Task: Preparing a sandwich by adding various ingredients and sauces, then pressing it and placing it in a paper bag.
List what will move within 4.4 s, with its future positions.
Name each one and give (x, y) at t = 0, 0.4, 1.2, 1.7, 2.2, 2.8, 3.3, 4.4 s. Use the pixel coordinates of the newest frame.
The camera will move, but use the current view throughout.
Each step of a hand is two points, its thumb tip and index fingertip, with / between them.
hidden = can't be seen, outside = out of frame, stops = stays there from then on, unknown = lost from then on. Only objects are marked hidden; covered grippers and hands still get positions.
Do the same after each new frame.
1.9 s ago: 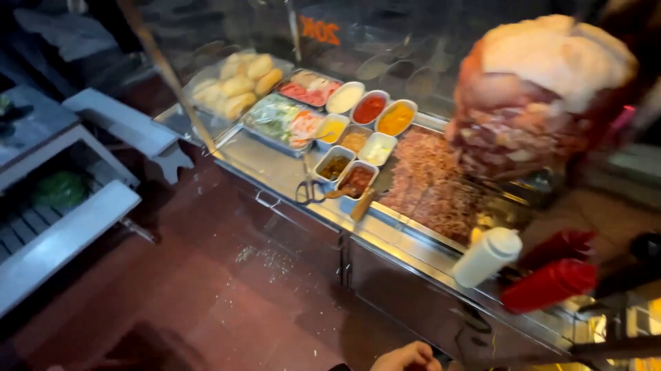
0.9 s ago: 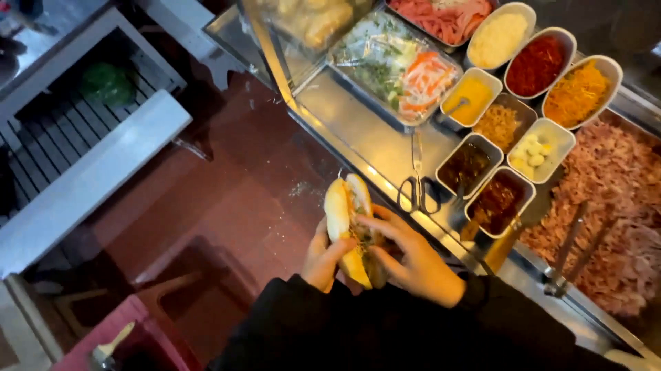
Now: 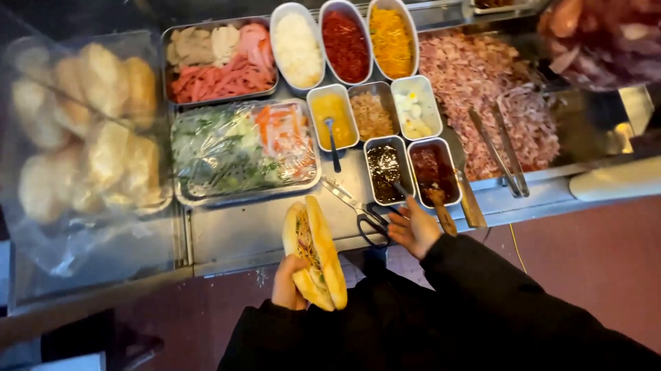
filled baguette sandwich: (314, 254) (323, 246) (375, 187) (384, 176) (352, 192) (426, 213) (510, 199) (493, 171)
metal sauce spoon: (401, 191) (400, 198) (431, 184) (406, 168) (409, 180) (393, 188) (382, 194) (382, 194)
white squeeze bottle: (618, 180) (618, 180) (618, 180) (618, 180) (618, 180) (618, 180) (638, 172) outside
left hand: (305, 264)/(313, 244) (324, 257)/(315, 231) (379, 199)/(355, 169) (398, 186)/(360, 159) (354, 204)/(335, 177) (419, 227)/(420, 193) (509, 211)/(506, 186) (489, 191)/(457, 150)
right hand: (409, 197)/(400, 211) (408, 205)/(409, 214) (466, 219)/(477, 225) (429, 196)/(432, 202) (439, 201)/(442, 208) (498, 233)/(496, 232) (648, 176)/(619, 167) (644, 194)/outside

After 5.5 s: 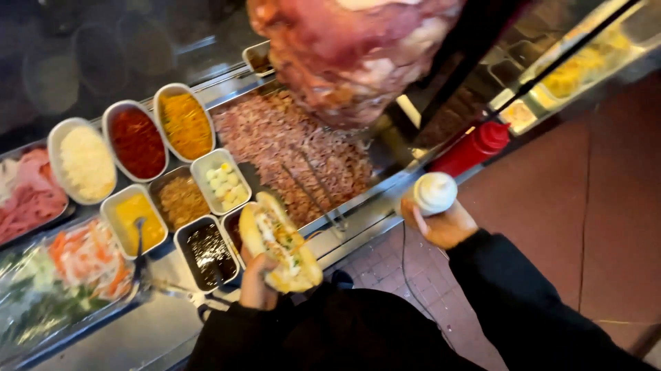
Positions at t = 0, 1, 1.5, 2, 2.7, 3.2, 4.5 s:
filled baguette sandwich: (279, 244) (284, 249) (263, 248) (253, 247) (245, 244) (258, 252) (227, 256)
white squeeze bottle: (431, 196) (434, 174) stops
red squeeze bottle: (471, 148) (485, 139) (447, 156) (370, 191) (300, 242) (385, 249) (478, 143)
left hand: (276, 263)/(261, 227) (285, 272)/(258, 245) (270, 263)/(231, 240) (245, 266)/(224, 232) (238, 265)/(220, 231) (247, 268)/(250, 238) (216, 275)/(223, 246)
right hand: (430, 180)/(406, 195) (471, 159)/(457, 154) (470, 158)/(457, 139) (330, 194)/(303, 157) (293, 254)/(304, 217) (413, 230)/(398, 225) (319, 212)/(326, 202)

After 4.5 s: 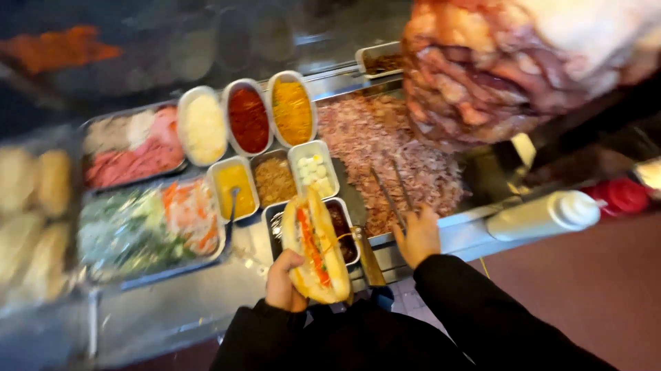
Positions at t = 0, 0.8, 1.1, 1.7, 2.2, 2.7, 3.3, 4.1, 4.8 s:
filled baguette sandwich: (314, 245) (312, 243) (327, 240) (359, 196) (359, 189) (361, 197) (366, 197) (363, 201) (353, 189)
metal tongs: (393, 196) (440, 204) (441, 206) (400, 219) (401, 230) (391, 216) (387, 218) (465, 207) (406, 246)
left hand: (303, 260)/(310, 233) (300, 254)/(310, 231) (318, 251)/(328, 231) (362, 207)/(335, 181) (360, 206)/(334, 171) (359, 214)/(334, 179) (364, 215)/(338, 177) (360, 214)/(335, 189) (345, 205)/(328, 173)
right hand: (398, 224)/(406, 216) (439, 230)/(450, 218) (445, 234)/(453, 215) (411, 250)/(414, 225) (413, 268)/(417, 238) (401, 253)/(407, 225) (398, 253)/(404, 226) (464, 234)/(472, 220) (424, 281)/(424, 248)

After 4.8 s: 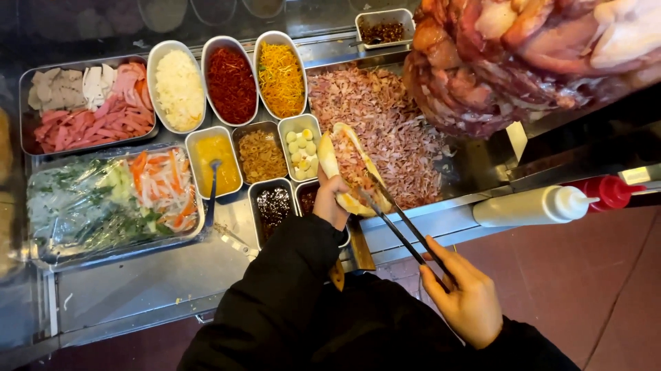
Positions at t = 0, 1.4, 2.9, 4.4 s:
filled baguette sandwich: (353, 171) (330, 176) outside outside
metal tongs: (407, 233) (373, 213) outside outside
left hand: (346, 188)/(325, 151) (312, 172)/(306, 153) outside outside
right hand: (425, 271)/(428, 238) (391, 253)/(398, 226) outside outside

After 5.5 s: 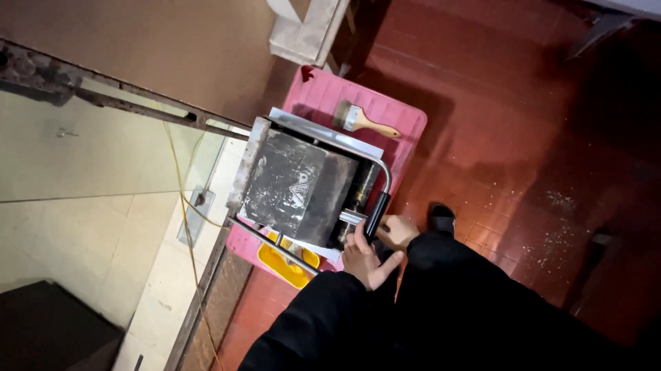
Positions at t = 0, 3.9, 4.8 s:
sandwich press with hinged lid: (302, 188) hidden (292, 210)
right hand: (371, 225)/(378, 231) outside unknown

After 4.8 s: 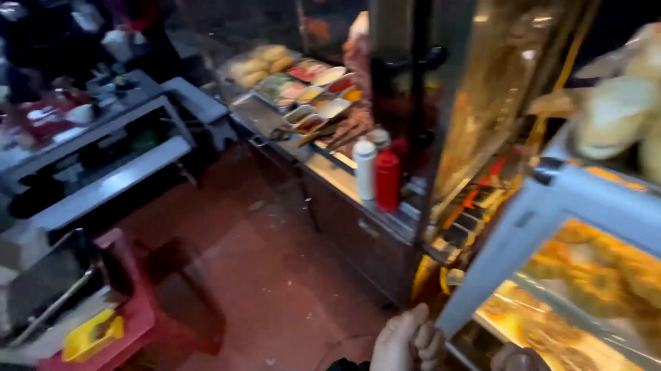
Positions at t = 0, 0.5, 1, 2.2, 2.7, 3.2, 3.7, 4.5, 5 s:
steel drawer: (263, 146) (263, 146) (263, 146) (258, 138) (252, 145) (241, 128) stops
clear plastic bag: hidden hidden hidden hidden (245, 149) (245, 149) (245, 149) (246, 157) (233, 131)

